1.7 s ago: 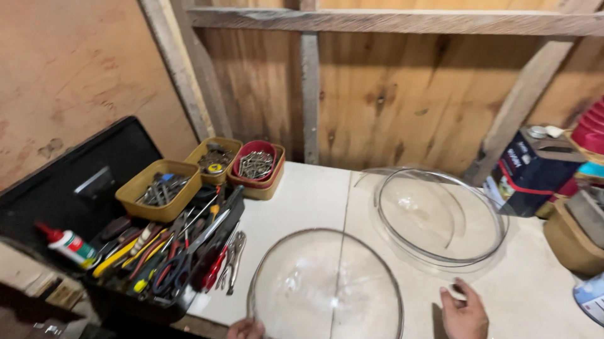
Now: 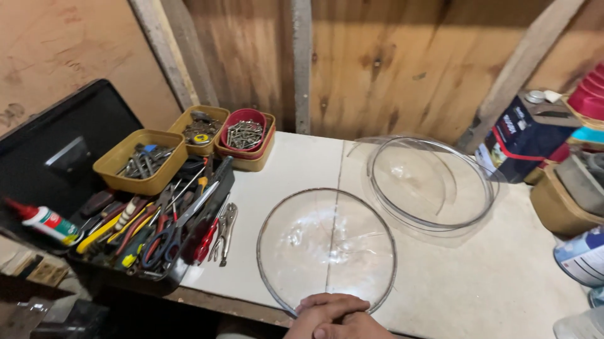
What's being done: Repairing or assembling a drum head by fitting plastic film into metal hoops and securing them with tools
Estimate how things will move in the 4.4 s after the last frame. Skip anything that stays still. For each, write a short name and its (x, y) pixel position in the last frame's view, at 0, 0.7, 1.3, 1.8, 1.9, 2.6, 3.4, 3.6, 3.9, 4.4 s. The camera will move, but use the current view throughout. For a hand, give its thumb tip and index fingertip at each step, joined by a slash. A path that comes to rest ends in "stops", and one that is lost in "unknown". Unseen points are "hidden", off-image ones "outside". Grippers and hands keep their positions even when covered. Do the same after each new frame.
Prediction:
clear drum head with metal rim: (327, 252) (328, 258) (300, 255) (312, 249) (319, 245) (330, 234) (320, 241) stops
silver locking pliers: (224, 233) (224, 233) (224, 233) (224, 233) (224, 233) (224, 233) (224, 233) (224, 233) (230, 241) (229, 246)
left hand: (342, 326)/(366, 307) (273, 283)/(256, 270) (271, 280)/(244, 260) (248, 273)/(238, 266) (245, 265)/(239, 257) (254, 254)/(240, 240) (231, 257)/(217, 238) (233, 256)/(225, 238) (235, 268)/(229, 251) (235, 270)/(221, 256)
right hand: (316, 330)/(305, 303) (397, 268)/(406, 256) (371, 261)/(383, 258) (381, 256)/(393, 270) (393, 248)/(402, 258) (409, 239)/(418, 257) (376, 267)/(371, 265) (372, 268)/(369, 270) (382, 269)/(375, 266) (389, 271)/(379, 263)

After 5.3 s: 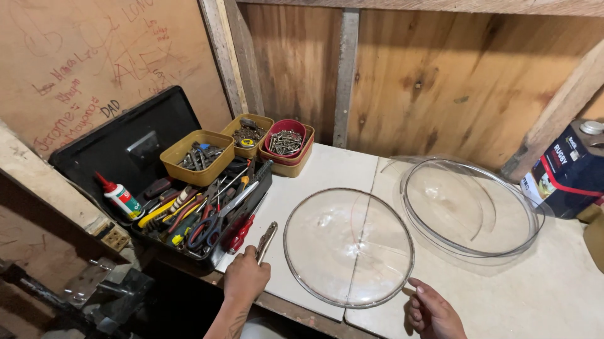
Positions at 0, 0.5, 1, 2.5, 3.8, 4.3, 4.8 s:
silver locking pliers: (266, 243) (266, 244) (267, 245) (268, 246) (267, 246) (267, 247) (263, 256)
left hand: (262, 266)/(252, 257) (262, 267)/(252, 258) (262, 267)/(252, 259) (264, 269)/(251, 259) (265, 269)/(251, 261) (264, 269)/(251, 261) (262, 270)/(264, 274)

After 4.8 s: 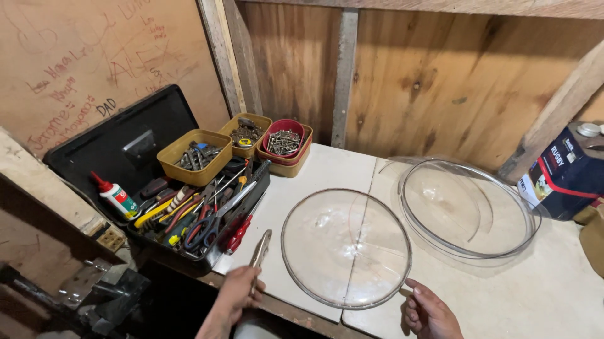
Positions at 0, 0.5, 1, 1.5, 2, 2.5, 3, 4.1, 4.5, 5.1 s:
silver locking pliers: (260, 256) (346, 290) (351, 290) (346, 311) (373, 316) (356, 308) (360, 315) (362, 318) (362, 320) (360, 322)
red-handled screwdriver: (244, 225) (244, 225) (244, 225) (244, 225) (246, 224) (288, 250) (339, 273) (345, 290) (345, 291) (344, 295)
left hand: (259, 270)/(261, 274) (343, 315)/(338, 320) (349, 322)/(334, 331) (356, 331)/outside (243, 247)/(239, 236) (278, 272)/(274, 262) (316, 288)/(320, 278) (320, 304)/(327, 287) (323, 304)/(329, 288) (330, 306)/(332, 288)
right hand: (415, 289)/(406, 280) (356, 298)/(350, 292) (348, 301)/(345, 293) (356, 323)/(344, 314) (384, 295)/(355, 304) outside/(339, 304) outside/(341, 301) outside/(347, 305) outside/(348, 304) outside/(345, 307)

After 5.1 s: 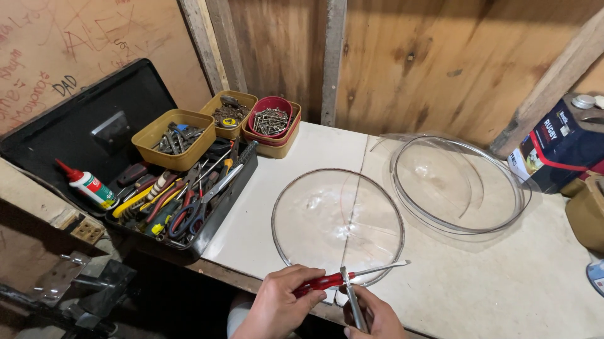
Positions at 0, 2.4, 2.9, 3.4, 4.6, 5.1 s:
silver locking pliers: (354, 304) (351, 301) (366, 306) (374, 295) (386, 288) (387, 291)
red-handled screwdriver: (338, 279) (333, 275) (344, 277) (363, 254) (381, 255) (394, 251)
right hand: (342, 327)/(338, 289) (339, 307)/(332, 295) (358, 306)/(347, 307) (365, 286)/(354, 283) (365, 317)/(366, 303) (360, 306)/(367, 295)

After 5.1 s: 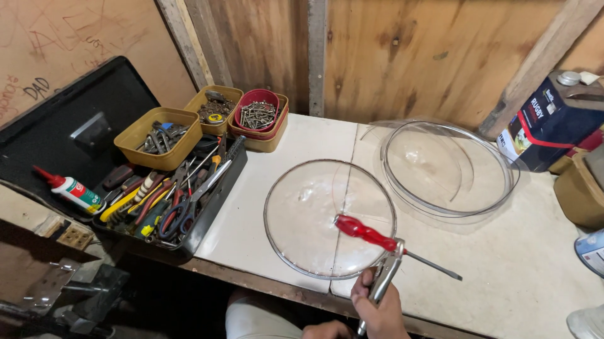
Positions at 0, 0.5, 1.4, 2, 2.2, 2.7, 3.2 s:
silver locking pliers: (382, 282) (393, 257) (390, 259) (375, 273) (363, 280) (351, 285) (384, 270)
red-handled screwdriver: (386, 243) (411, 218) (407, 221) (385, 233) (369, 244) (348, 252) (395, 232)
left hand: outside/(354, 337) (361, 306)/(353, 293) (348, 292)/(357, 313) (357, 335)/(348, 294) (349, 322)/(334, 282) (349, 312)/(341, 277) (359, 324)/(349, 303)
right hand: (355, 298)/(363, 286) (364, 259)/(373, 254) (363, 260)/(370, 258) (347, 281)/(352, 278) (339, 290)/(343, 284) (328, 304)/(329, 298) (354, 276)/(360, 277)

